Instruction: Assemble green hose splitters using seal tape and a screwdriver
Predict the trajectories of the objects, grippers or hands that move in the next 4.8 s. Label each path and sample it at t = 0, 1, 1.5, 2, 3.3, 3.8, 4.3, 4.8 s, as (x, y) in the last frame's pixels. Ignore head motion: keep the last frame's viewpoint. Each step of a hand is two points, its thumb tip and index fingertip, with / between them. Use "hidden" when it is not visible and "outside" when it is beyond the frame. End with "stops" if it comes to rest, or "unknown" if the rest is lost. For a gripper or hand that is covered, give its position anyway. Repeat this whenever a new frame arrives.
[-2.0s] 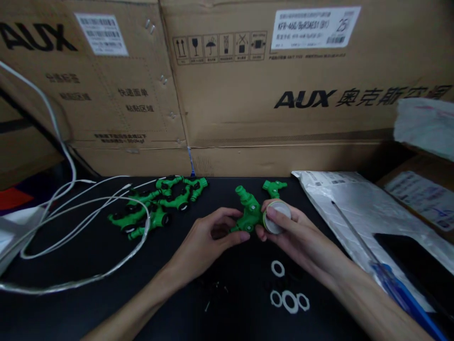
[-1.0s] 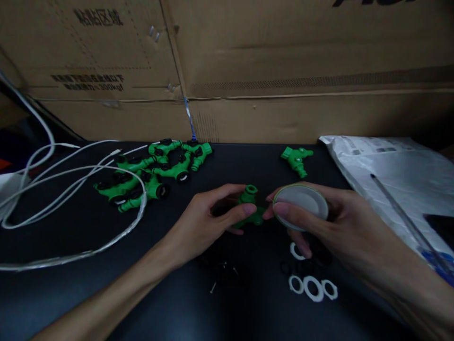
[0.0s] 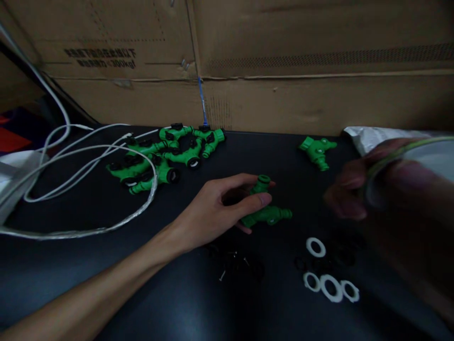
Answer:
green Y-shaped hose splitter: (264, 209) (268, 215) (270, 222) (269, 222) (270, 229) (271, 226) (268, 231) (269, 227)
round metal lid with a pin: (316, 202) (317, 200) (322, 201) (322, 199) hidden (310, 205) stops
left hand: (274, 200)/(274, 187) (281, 211)/(283, 192) (277, 205)/(285, 205) (277, 207)/(288, 211) (276, 206)/(283, 235) (278, 201)/(290, 217) (279, 208)/(287, 224) (282, 209)/(278, 226)

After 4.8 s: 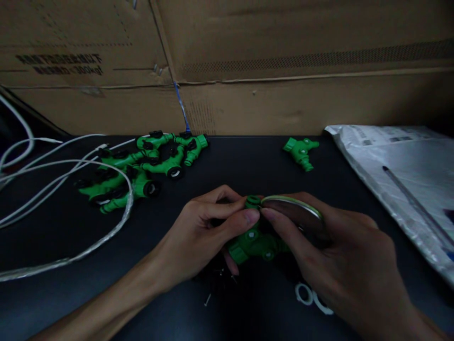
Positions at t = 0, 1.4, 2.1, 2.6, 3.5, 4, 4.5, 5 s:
green Y-shaped hose splitter: (254, 241) (252, 230) (249, 230) (251, 228) (253, 243) (251, 233) (251, 229) (250, 229)
round metal lid with a pin: (294, 215) (289, 212) (287, 212) (289, 210) (293, 224) (289, 212) (288, 215) (293, 206)
left hand: (266, 221)/(264, 239) (259, 210)/(273, 200) (250, 204)/(268, 190) (259, 208)/(273, 193) (261, 210)/(278, 215) (261, 209)/(270, 195) stops
right hand: (269, 213)/(257, 215) (265, 209)/(257, 209) (260, 208)/(253, 206) (263, 203)/(258, 202) (271, 221)/(256, 199) (265, 208)/(256, 204) (264, 212)/(259, 220) (262, 204)/(276, 234)

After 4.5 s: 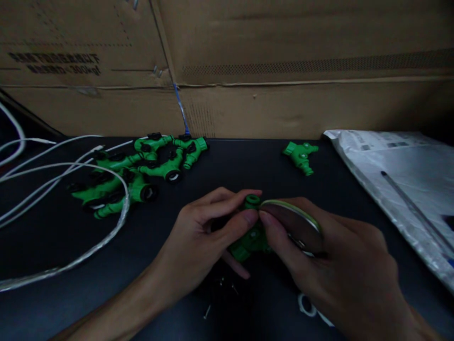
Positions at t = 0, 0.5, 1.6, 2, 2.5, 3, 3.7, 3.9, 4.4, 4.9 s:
green Y-shaped hose splitter: (253, 238) (252, 237) (248, 237) (252, 237) (250, 234) (251, 235) (249, 241) (247, 244) (229, 223) (223, 219)
round metal lid with a pin: (292, 223) (297, 215) (287, 211) (290, 218) (285, 210) (289, 212) (288, 214) (288, 216) (294, 217) (276, 217)
left hand: (262, 215)/(272, 202) (261, 218)/(273, 202) (255, 211)/(271, 194) (257, 216)/(272, 197) (256, 210)/(268, 193) (256, 212)/(270, 197) (253, 209)/(267, 197) (249, 207)/(264, 199) (229, 180)/(237, 185) (210, 165)/(225, 177)
right hand: (266, 220)/(262, 228) (265, 211)/(279, 244) (254, 213)/(271, 242) (263, 215)/(256, 218) (261, 216)/(268, 236) (260, 216)/(282, 246) (258, 216)/(266, 237) (259, 218)/(266, 241) (259, 220)/(259, 227) (253, 224)/(246, 233)

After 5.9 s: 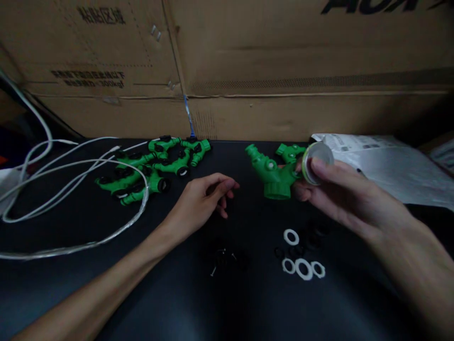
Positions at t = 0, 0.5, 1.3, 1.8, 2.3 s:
green Y-shaped hose splitter: (277, 176) (240, 189) (223, 195) (222, 194) (233, 192)
round metal lid with a pin: (318, 163) (290, 181) (281, 175) (292, 199) (345, 193)
left hand: (236, 182)/(237, 190) (240, 173)/(244, 183) (223, 173)/(227, 176) (223, 173)/(230, 180) (237, 184)/(237, 175)
right hand: (313, 162)/(307, 169) (276, 181)/(263, 186) (266, 177)/(261, 176) (279, 206)/(272, 203) (326, 189)/(313, 196)

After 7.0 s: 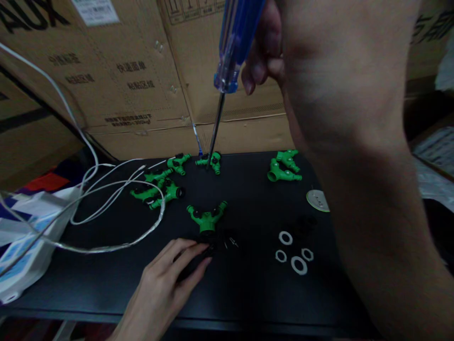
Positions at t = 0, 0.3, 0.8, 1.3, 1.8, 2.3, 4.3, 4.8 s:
blue-handled screwdriver: (226, 78) (205, 97) (210, 128) (198, 127) (197, 129) (186, 135) (174, 120) (165, 118)
green hose splitter with black valve knobs: (206, 220) (206, 220) (210, 214) (219, 210) (219, 210) (219, 210) hidden hidden
left hand: (205, 261)/(210, 249) (225, 254)/(231, 241) (218, 221)/(224, 201) (231, 218)/(230, 204) stops

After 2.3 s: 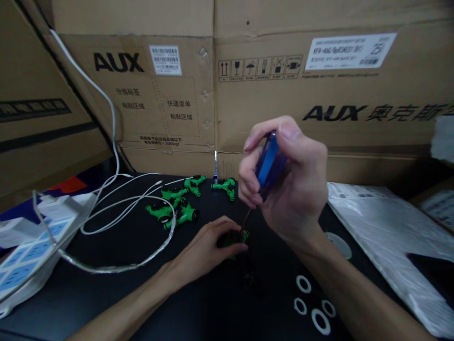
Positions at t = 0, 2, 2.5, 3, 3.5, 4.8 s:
blue-handled screwdriver: (262, 186) (244, 167) (238, 166) (232, 164) (240, 165) (248, 164)
green hose splitter with black valve knobs: (234, 240) hidden hidden hidden (237, 249) (236, 249)
right hand: (286, 110)/(261, 153) (259, 117)/(231, 152) unknown

